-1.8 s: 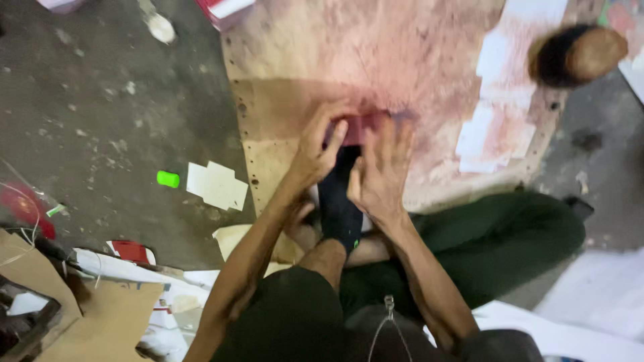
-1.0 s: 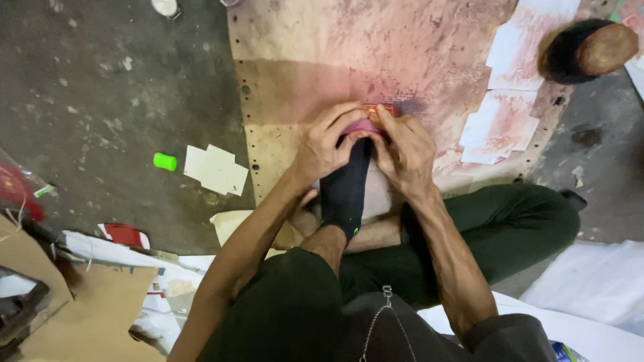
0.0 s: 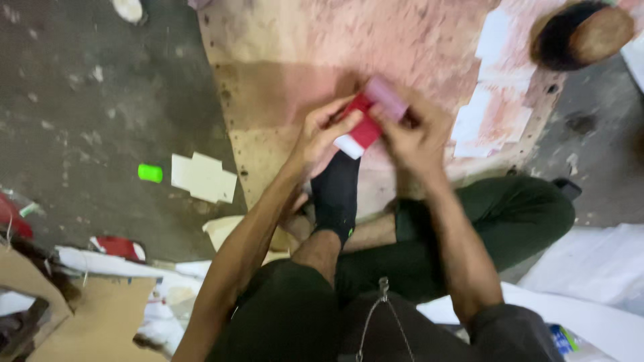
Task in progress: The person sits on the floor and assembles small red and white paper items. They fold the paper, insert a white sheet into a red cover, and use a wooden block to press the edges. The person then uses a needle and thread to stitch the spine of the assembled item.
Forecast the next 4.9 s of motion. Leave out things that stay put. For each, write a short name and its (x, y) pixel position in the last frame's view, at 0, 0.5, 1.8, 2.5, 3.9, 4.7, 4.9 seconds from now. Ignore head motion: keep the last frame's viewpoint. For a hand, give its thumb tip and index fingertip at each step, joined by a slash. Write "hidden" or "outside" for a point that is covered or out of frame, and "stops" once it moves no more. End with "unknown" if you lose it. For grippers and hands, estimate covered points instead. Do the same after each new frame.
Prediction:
stack of red and white paper sleeves: (368, 117) (384, 123) (392, 44) (440, 64) (459, 68) (440, 66) (431, 71)
round wooden pressing block with dark base: (582, 35) (582, 35) (582, 35) (582, 35) (582, 35) outside outside
left hand: (358, 117)/(365, 97) (364, 127)/(370, 106) (346, 76)/(368, 40) (398, 68)/(410, 52) (414, 87)/(445, 55) (398, 91)/(419, 62) (389, 96)/(416, 58)
right hand: (381, 114)/(391, 89) (380, 113)/(388, 92) (400, 52)/outside (404, 87)/(447, 46) (504, 79)/(624, 30) outside outside

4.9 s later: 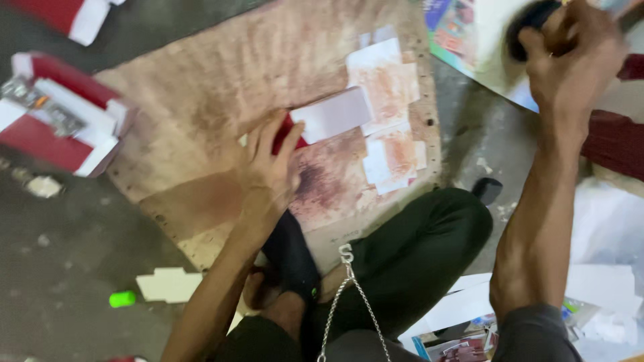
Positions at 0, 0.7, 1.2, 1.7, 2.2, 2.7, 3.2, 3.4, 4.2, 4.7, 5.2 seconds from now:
stack of red and white paper sleeves: (316, 120) (296, 115) (310, 109) (288, 123) (304, 121) (316, 110) (289, 107) (294, 117) (298, 115) (310, 114) (311, 124)
round wooden pressing block with dark base: (541, 30) (312, 122) (368, 98) (310, 105) (341, 113) (387, 92) (306, 113) (320, 92) (352, 78) (357, 136) (413, 47)
left hand: (293, 151)/(296, 118) (306, 142)/(269, 93) (307, 144)/(274, 104) (303, 140)/(268, 97) (301, 140)/(268, 104) (303, 133)/(273, 96) (309, 141)/(278, 96) (307, 143)/(284, 105) (300, 136)/(303, 97) (293, 145)/(276, 126) (274, 136)/(274, 114)
right hand: (543, 62)/(574, 39) (305, 137)/(314, 100) (361, 120)/(378, 96) (301, 125)/(314, 85) (318, 106)/(336, 75) (377, 108)/(378, 82) (300, 128)/(312, 90) (313, 125)/(329, 95) (344, 90)/(365, 59) (333, 136)/(361, 110) (342, 128)/(388, 72)

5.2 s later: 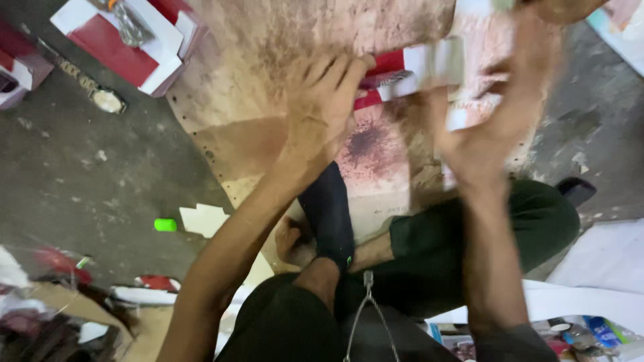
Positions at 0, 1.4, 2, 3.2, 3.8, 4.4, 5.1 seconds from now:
stack of red and white paper sleeves: (394, 76) (414, 103) (330, 162) (335, 151) (334, 149) (330, 147) (323, 140)
left hand: (347, 84)/(355, 56) (379, 136)/(380, 102) (323, 163)/(322, 140) (333, 182)/(329, 149) (335, 177)/(325, 143) stops
right hand: (435, 87)/(525, 19) (446, 187)/(485, 167) (340, 151)/(350, 153) (358, 131)/(369, 111) (360, 130)/(368, 115) (355, 127)/(364, 112) (347, 130)/(356, 111)

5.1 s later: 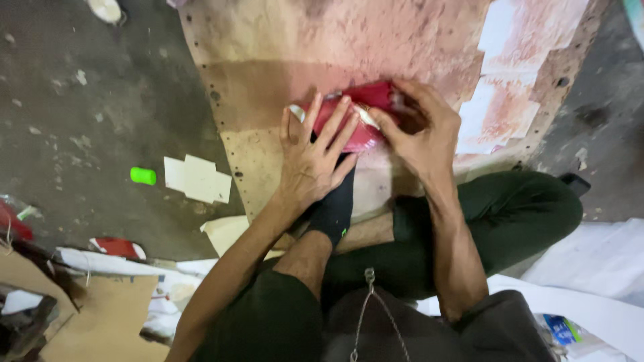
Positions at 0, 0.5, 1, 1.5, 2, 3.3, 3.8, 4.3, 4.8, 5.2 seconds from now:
left hand: (358, 159)/(358, 117) (355, 157)/(355, 116) (358, 156)/(356, 116) (356, 152)/(354, 111) (360, 154)/(352, 108) (351, 154)/(346, 115) stops
right hand: (388, 107)/(402, 88) (387, 106)/(400, 94) (388, 103)/(400, 88) (381, 103)/(398, 84) (381, 96)/(393, 81) (377, 97)/(388, 79) (377, 104)/(390, 90) (374, 103)/(386, 86) stops

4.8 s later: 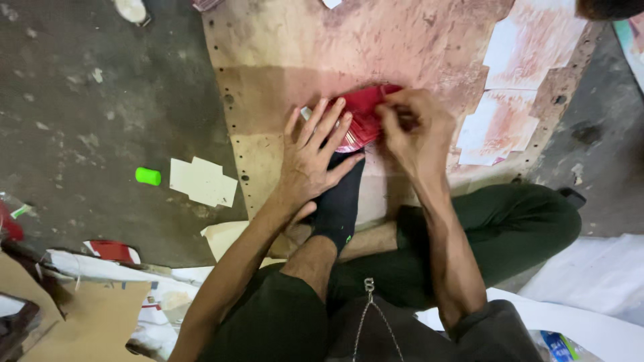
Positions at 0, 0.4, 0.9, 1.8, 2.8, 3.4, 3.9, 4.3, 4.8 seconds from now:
stack of red and white paper sleeves: (360, 115) (357, 112) (356, 111) (354, 108) (351, 93) (352, 105) stops
left hand: (358, 154)/(347, 113) (357, 149)/(349, 111) (357, 149)/(348, 110) (352, 142)/(343, 105) (353, 143)/(340, 104) (352, 141)/(337, 102) (352, 140)/(332, 100) stops
right hand: (379, 100)/(392, 87) (378, 103)/(391, 85) (377, 98)/(385, 84) (370, 97)/(382, 80) (367, 100)/(377, 81) (365, 96)/(375, 79) (363, 94)/(372, 80) stops

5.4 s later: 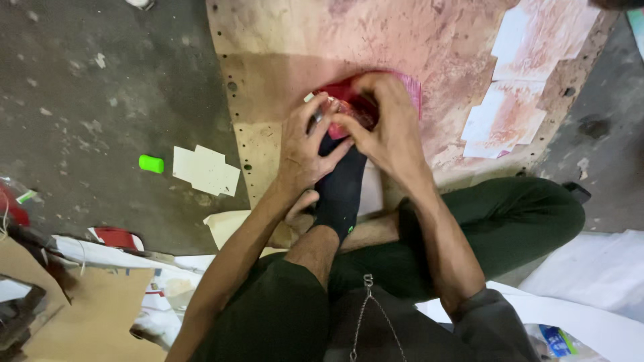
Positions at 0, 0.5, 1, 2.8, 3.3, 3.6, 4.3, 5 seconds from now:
stack of red and white paper sleeves: (352, 101) (358, 105) (357, 104) (390, 118) (395, 139) (417, 142) (383, 130) (383, 130)
smaller stack of red and white paper sleeves: hidden hidden hidden outside (396, 20) (386, 66) (370, 142) (363, 114)
left hand: (351, 148)/(334, 109) (351, 148)/(329, 111) (349, 151)/(331, 117) outside unknown
right hand: (342, 121)/(358, 104) (357, 110)/(371, 89) (348, 115)/(372, 77) outside (425, 135)/(443, 115) (432, 138)/(446, 119) (373, 147)/(385, 150) (404, 164)/(397, 123)

